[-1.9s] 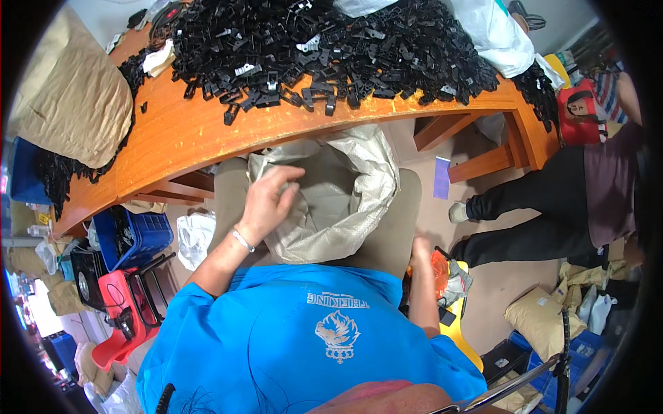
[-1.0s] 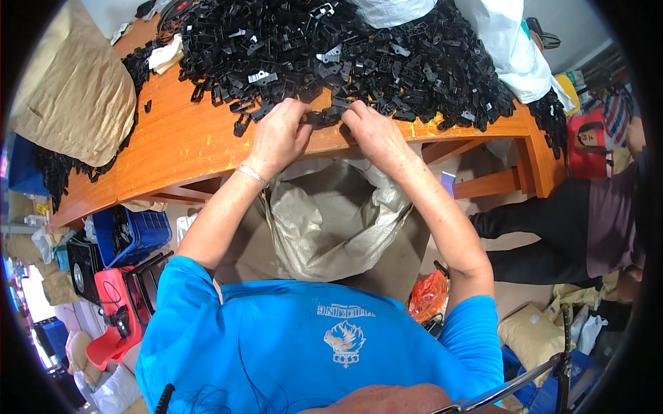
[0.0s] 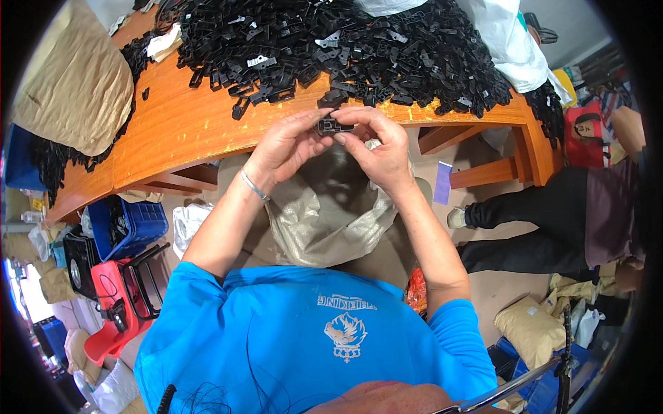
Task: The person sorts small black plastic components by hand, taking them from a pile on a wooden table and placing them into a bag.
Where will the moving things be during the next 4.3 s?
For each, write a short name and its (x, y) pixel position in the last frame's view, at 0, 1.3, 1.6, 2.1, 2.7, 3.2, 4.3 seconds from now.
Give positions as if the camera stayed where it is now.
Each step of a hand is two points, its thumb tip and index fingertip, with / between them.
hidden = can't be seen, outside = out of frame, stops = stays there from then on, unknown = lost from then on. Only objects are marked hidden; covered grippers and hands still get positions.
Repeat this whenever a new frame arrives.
black plastic clip piece: (326, 126) (337, 163) stops
black plastic clip piece: hidden hidden hidden (308, 91) (320, 97) (333, 140) (336, 139)
black plastic clip piece: hidden (370, 99) (370, 94) (376, 93) (361, 110) (347, 144) (349, 140)
left hand: (308, 112)/(327, 112) (337, 112)/(333, 88) (331, 100)/(329, 84) (320, 100)/(315, 84) (321, 107)/(322, 82) (334, 152)/(337, 134) (338, 147)/(338, 131)
right hand: (341, 134)/(343, 117) (374, 112)/(381, 95) (364, 102)/(373, 81) (375, 92)/(381, 78) (371, 110)/(364, 105) (358, 129)/(352, 138) (351, 148)/(346, 129)

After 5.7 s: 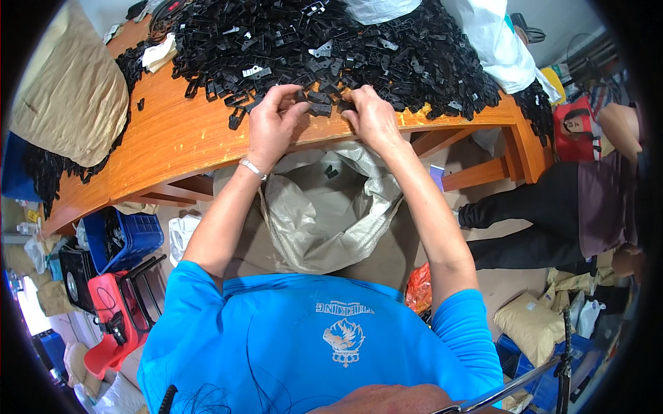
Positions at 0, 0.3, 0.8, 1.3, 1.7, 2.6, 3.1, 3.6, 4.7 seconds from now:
black plastic clip piece: (300, 98) (313, 124) (321, 169) (327, 207) hidden hidden hidden hidden hidden
black plastic clip piece: (346, 106) (327, 124) hidden hidden hidden hidden hidden hidden hidden
black plastic clip piece: (320, 109) (320, 109) (320, 109) (320, 109) (321, 112) (318, 136) (333, 152) (331, 146) hidden
black plastic clip piece: hidden hidden hidden hidden (373, 96) (336, 135) (338, 138) (346, 146) hidden
left hand: (304, 108)/(299, 92) (311, 127)/(314, 115) (327, 169)/(327, 153) (318, 132)/(318, 117) (320, 118)/(317, 106) (335, 147)/(324, 130) (326, 148)/(334, 140) (329, 154)/(331, 140) (324, 157)/(330, 143)
right hand: (346, 112)/(349, 96) (330, 134)/(332, 114) (323, 177)/(332, 162) (378, 127)/(378, 119) (382, 100)/(377, 91) (339, 143)/(335, 123) (343, 148)/(345, 130) (348, 156)/(353, 138) (391, 117)/(391, 107)

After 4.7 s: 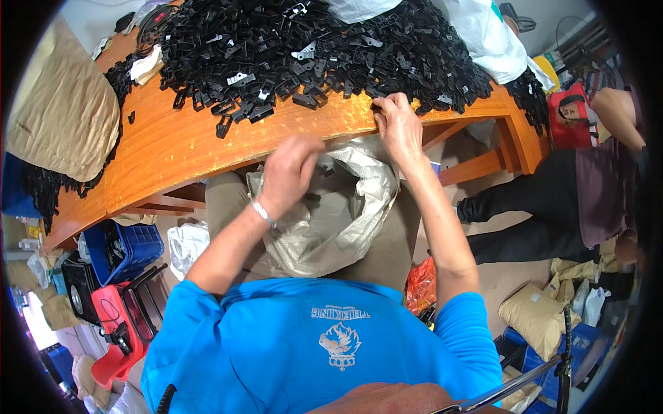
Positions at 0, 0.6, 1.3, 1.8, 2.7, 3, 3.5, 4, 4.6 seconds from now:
black plastic clip piece: hidden (306, 111) (298, 120) (304, 119) (311, 123) (316, 136) hidden hidden hidden
black plastic clip piece: hidden hidden (334, 97) (329, 97) (326, 124) (331, 136) hidden hidden hidden
black plastic clip piece: hidden hidden hidden hidden (316, 95) (316, 95) (316, 95) (312, 102) (308, 110)
left hand: (313, 160)/(317, 146) (301, 113)/(302, 105) (308, 123)/(303, 108) (307, 130)/(306, 112) (315, 136)/(314, 117) (320, 146)/(322, 130) (327, 174)/(327, 159) (326, 89)/(323, 74) (309, 114)/(307, 106)
right hand: (379, 115)/(379, 105) (350, 107)/(352, 99) (332, 110)/(345, 93) (329, 105)/(338, 93) (329, 131)/(327, 113) (332, 143)/(325, 125) (345, 165)/(344, 151) (349, 93)/(353, 88) (347, 98)/(358, 94)

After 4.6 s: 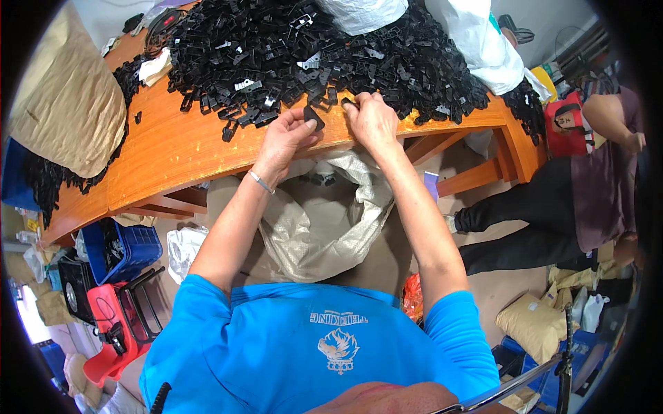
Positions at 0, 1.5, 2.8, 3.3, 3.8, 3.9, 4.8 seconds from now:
black plastic clip piece: hidden (319, 103) (312, 104) (326, 118) (327, 122) (325, 122) (330, 142)
black plastic clip piece: hidden (333, 96) (335, 101) (347, 114) (341, 122) (338, 122) (340, 144)
left hand: (314, 121)/(311, 114) (325, 157)/(326, 147) (309, 124)/(311, 116) (317, 123)/(316, 111) (320, 129)/(318, 115) (321, 130)/(319, 116) (326, 126)/(319, 123)
right hand: (350, 107)/(360, 103) (318, 167)/(331, 158) (329, 106)/(341, 95) (348, 121)/(354, 105) (338, 129)/(341, 117) (334, 129)/(336, 116) (333, 156)/(336, 139)

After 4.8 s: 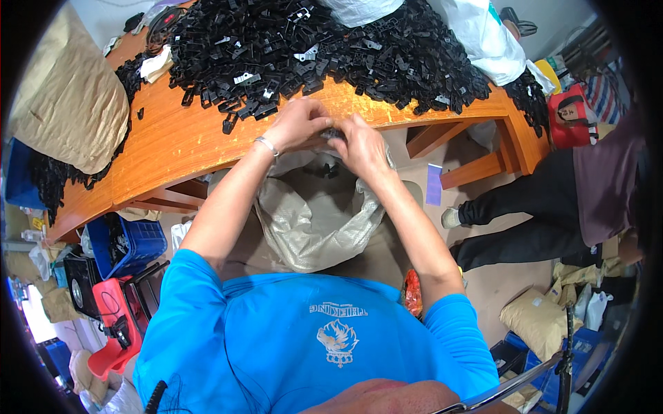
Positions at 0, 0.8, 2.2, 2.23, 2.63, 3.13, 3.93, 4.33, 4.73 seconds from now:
black plastic clip piece: hidden (330, 102) (333, 117) (333, 118) (322, 158) (310, 205) hidden hidden hidden
black plastic clip piece: hidden (357, 90) (346, 121) (345, 121) hidden hidden hidden hidden hidden
black plastic clip piece: hidden hidden hidden hidden hidden (266, 110) (286, 124) (305, 120) (324, 136)
black plastic clip piece: hidden hidden hidden hidden hidden (376, 96) (350, 111) (316, 123) (328, 125)
left hand: (325, 117)/(318, 114) (328, 103)/(319, 97) (335, 125)/(339, 106) (335, 126)/(338, 107) (329, 155)/(334, 144) (287, 142)/(289, 132) (286, 128)/(279, 121) (304, 128)/(298, 126) (317, 132)/(319, 118)
right hand: (332, 147)/(335, 130) (362, 90)/(361, 83) (343, 129)/(348, 115) (342, 131)/(348, 117) (324, 169)/(335, 157) (377, 105)/(381, 95) (349, 120)/(362, 114) (317, 136)/(327, 132) (327, 137)/(335, 130)

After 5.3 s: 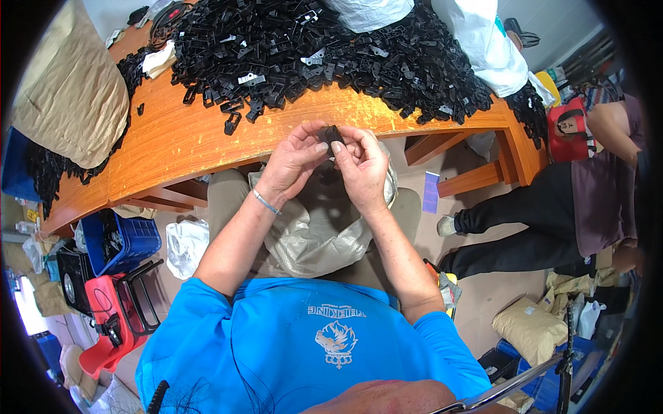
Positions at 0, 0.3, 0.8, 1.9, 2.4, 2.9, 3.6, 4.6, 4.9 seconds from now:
black plastic clip piece: hidden hidden hidden hidden hidden (280, 98) (318, 125) hidden hidden
black plastic clip piece: hidden hidden hidden (377, 104) (361, 102) (352, 109) (329, 123) hidden hidden
left hand: (322, 147)/(323, 125) (322, 148)/(322, 127) (333, 162)/(336, 144) (290, 141)/(293, 135) (285, 104)/(285, 88) (284, 106)/(282, 89) (319, 134)/(314, 110) (332, 149)/(334, 131) (320, 174)/(324, 164)
right hand: (334, 147)/(339, 131) (329, 153)/(338, 139) (324, 168)/(337, 163) (377, 113)/(378, 101) (361, 112)/(365, 105) (354, 117)/(358, 102) (329, 132)/(335, 121) (324, 159)/(335, 152) (346, 157)/(353, 149)

